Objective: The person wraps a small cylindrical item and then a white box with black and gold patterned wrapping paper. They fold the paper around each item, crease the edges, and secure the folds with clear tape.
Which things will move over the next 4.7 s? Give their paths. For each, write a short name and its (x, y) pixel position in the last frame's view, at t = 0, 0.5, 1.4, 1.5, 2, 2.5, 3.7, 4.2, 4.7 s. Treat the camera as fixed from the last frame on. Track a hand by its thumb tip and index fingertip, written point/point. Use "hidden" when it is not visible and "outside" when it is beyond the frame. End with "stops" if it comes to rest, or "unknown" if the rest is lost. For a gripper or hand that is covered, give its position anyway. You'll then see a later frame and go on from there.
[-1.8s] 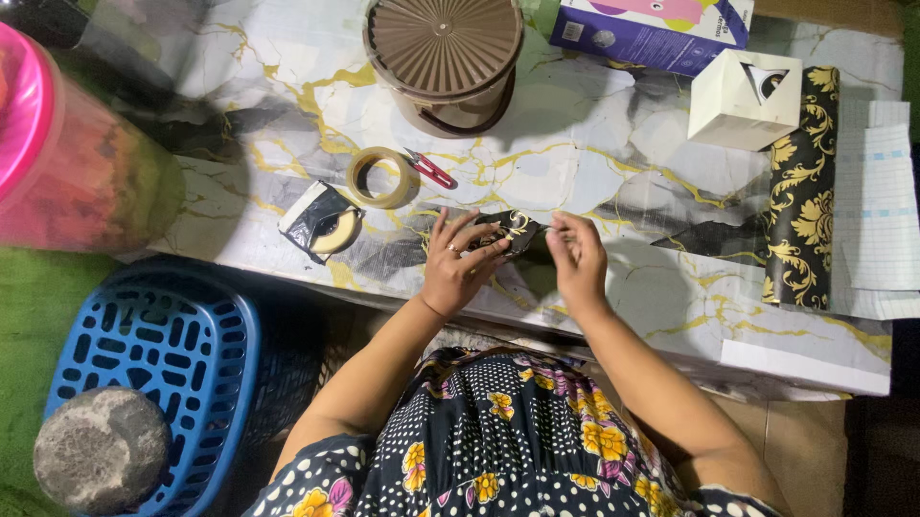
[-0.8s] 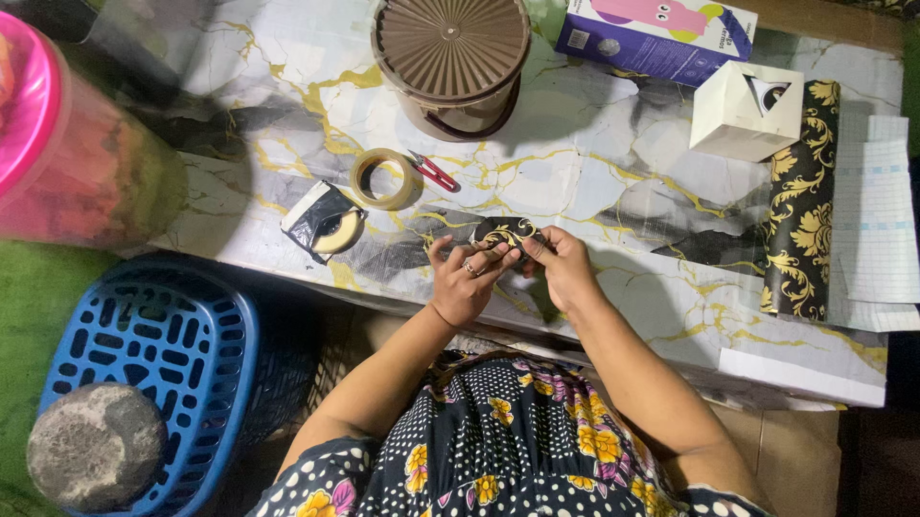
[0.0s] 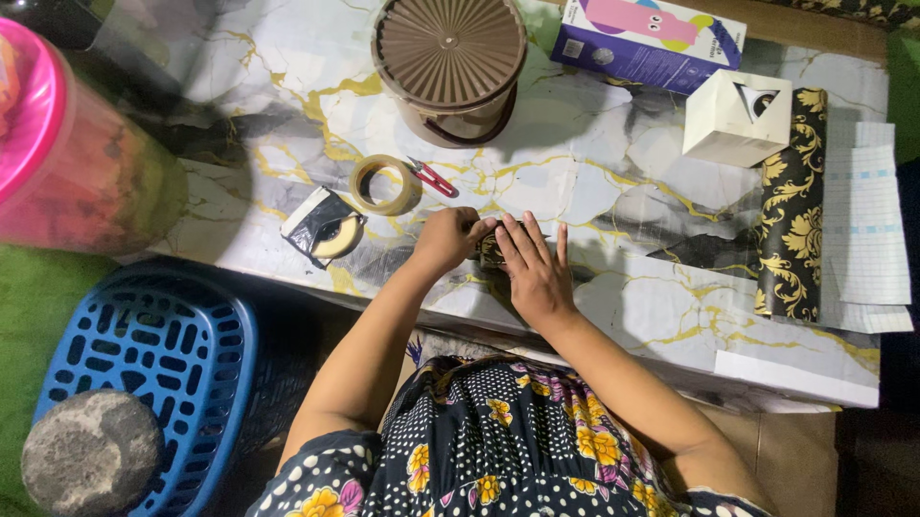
small cylindrical item wrapped in black and gold paper: (492, 248) (489, 246) (508, 243) (509, 242) (509, 242) (505, 239) (498, 245) (489, 231) (483, 218)
left hand: (494, 221)/(477, 228) (486, 238)/(466, 254) (493, 275)/(512, 258) (495, 270)/(513, 257) (495, 266)/(510, 257) (496, 261)/(500, 255) (500, 272)/(503, 253) (487, 257)/(485, 246) (482, 243)/(478, 234)
right hand: (510, 264)/(499, 228) (505, 265)/(498, 228) (547, 264)/(550, 233) (547, 254)/(547, 243) (536, 247)/(532, 249) (531, 257)/(527, 246) (519, 275)/(517, 261) (507, 251)/(502, 241) (510, 109)/(512, 96)

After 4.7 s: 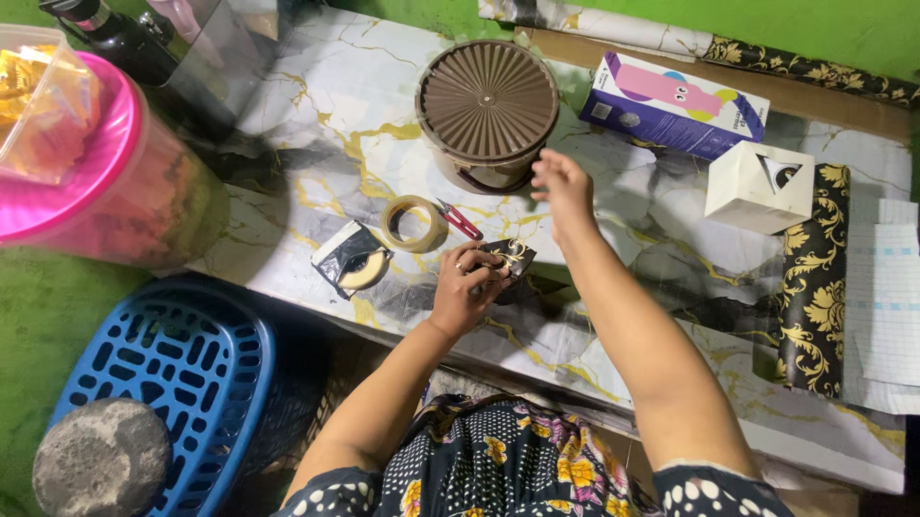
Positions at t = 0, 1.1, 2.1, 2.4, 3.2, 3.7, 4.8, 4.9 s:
small strip of clear tape: hidden (459, 128) (515, 276) (513, 279) (515, 279) (513, 280) hidden hidden
right hand: (540, 164)/(542, 153) (465, 133)/(468, 129) (522, 289)/(520, 282) (521, 295)/(518, 284) (519, 297)/(519, 289) (519, 297)/(520, 291) (523, 282)/(517, 279) (532, 283)/(520, 277)

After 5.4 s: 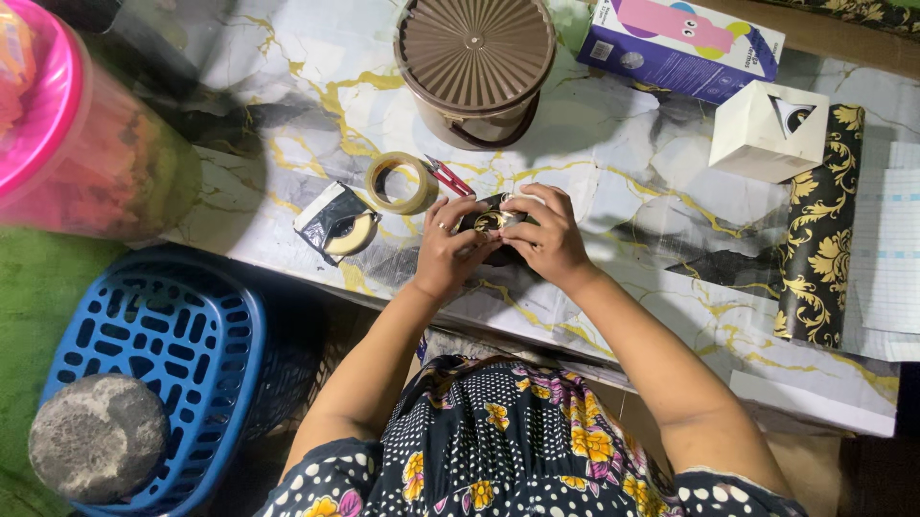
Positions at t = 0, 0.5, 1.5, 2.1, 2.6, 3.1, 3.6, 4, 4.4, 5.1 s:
small cylindrical item wrapped in black and gold paper: (492, 223) (494, 222) (493, 225) (489, 221) (492, 221) (498, 220) (575, 212) (650, 149) (642, 117) (662, 107)
left hand: (498, 245)/(488, 237) (489, 252)/(462, 207) (478, 207)/(463, 226) (451, 195)/(458, 220) (454, 201)/(462, 214) (462, 248)/(470, 217) (512, 249)/(530, 216) (590, 217)/(606, 175) (590, 220)/(604, 179) (634, 230)/(654, 195)
right hand: (503, 238)/(506, 232) (518, 240)/(515, 220) (507, 193)/(514, 217) (522, 202)/(520, 222) (529, 211)/(523, 223) (496, 255)/(511, 222) (559, 241)/(581, 215) (621, 177)/(647, 158) (621, 145)/(649, 139) (687, 221)/(715, 196)

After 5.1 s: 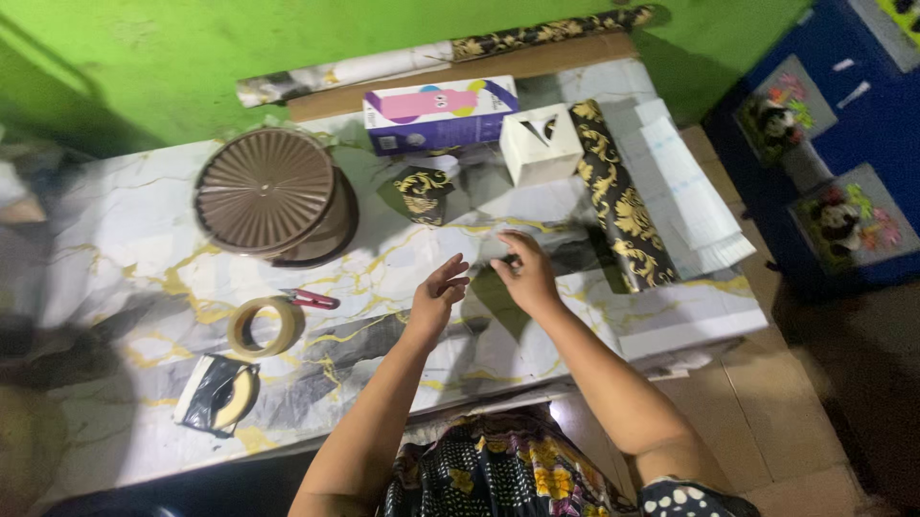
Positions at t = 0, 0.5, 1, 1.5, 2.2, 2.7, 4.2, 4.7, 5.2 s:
black and gold wrapping sheet with white grid backing: (666, 192) (661, 190) (655, 185) (665, 191) (778, 212) (723, 210) (478, 293) (480, 283) (481, 284)
left hand: (458, 291)/(459, 255) (502, 287)/(510, 255) (544, 278)/(547, 252) (678, 294)/(693, 249) (647, 282)/(641, 248) (631, 260)/(585, 225) (376, 324)/(332, 297) (370, 338)/(329, 313) (372, 346)/(334, 317)
right hand: (493, 263)/(498, 235) (697, 234)/(715, 218) (702, 230)/(719, 222) (738, 215)/(746, 212) outside outside (554, 272)/(562, 237) (440, 374)/(429, 331) (437, 373)/(429, 330)

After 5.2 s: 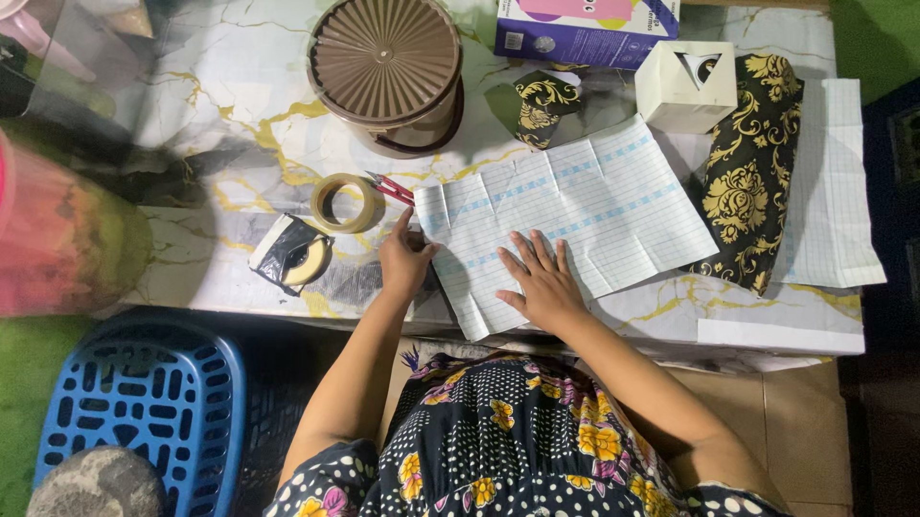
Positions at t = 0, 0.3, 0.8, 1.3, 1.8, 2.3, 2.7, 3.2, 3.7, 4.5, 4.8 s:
black and gold wrapping sheet with white grid backing: (558, 221) (560, 224) (593, 218) (592, 219) (594, 214) (594, 224) (593, 220) (589, 219) (596, 224) (584, 211) (587, 212)
white box with triangular window: (686, 86) (686, 86) (686, 86) (719, 72) (719, 74) (695, 110) (573, 219) (567, 225) (570, 228) (565, 218) (562, 221)
left hand: (438, 248)/(409, 206) (471, 250)/(479, 229) (535, 238)/(538, 224) (553, 241)/(550, 213) (551, 240)/(552, 213) (559, 250)/(559, 218) (539, 225)/(520, 214) (458, 227)/(486, 205) (521, 232)/(529, 206) (528, 252)/(535, 235) (474, 232)/(494, 211)
right hand: (497, 296)/(501, 250) (505, 291)/(511, 246) (658, 162)/(688, 136) (667, 100)/(746, 70) (691, 94)/(769, 62) (674, 155)/(750, 95) (569, 260)/(598, 203) (573, 256)/(623, 209) (570, 262)/(612, 212) (578, 219)/(587, 186) (549, 259)/(603, 204)

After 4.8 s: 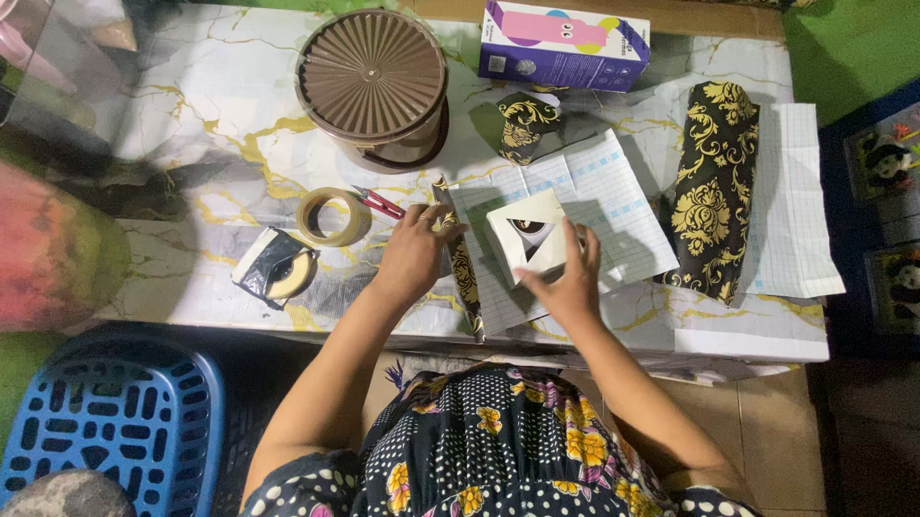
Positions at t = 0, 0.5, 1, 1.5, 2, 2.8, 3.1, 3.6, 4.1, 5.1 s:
black and gold wrapping sheet with white grid backing: (553, 230) (535, 232) (513, 233) (501, 216) (489, 217) (505, 208) (501, 215) (497, 219) (500, 218) (515, 216)
white box with triangular window: (530, 238) (523, 231) (494, 252) (494, 252) (485, 255) (494, 242) (490, 242) (490, 241) (492, 239) (499, 242)
left hand: (445, 249)/(464, 229) (442, 272)/(448, 270) (447, 289)/(448, 281) (461, 304)/(456, 297) (463, 288)/(464, 281) (467, 256)/(466, 251) (402, 241)/(404, 227) (411, 261)/(403, 276) (416, 248)/(411, 251) (463, 250)/(451, 238)
right hand: (519, 275)/(570, 221) (530, 283)/(540, 211) (536, 263)/(570, 211) (550, 250)/(549, 216) (509, 263)/(502, 236) (504, 271)/(518, 265) (509, 269)/(521, 266) (513, 267)/(525, 265) (514, 265)/(524, 261) (543, 280)/(550, 278)

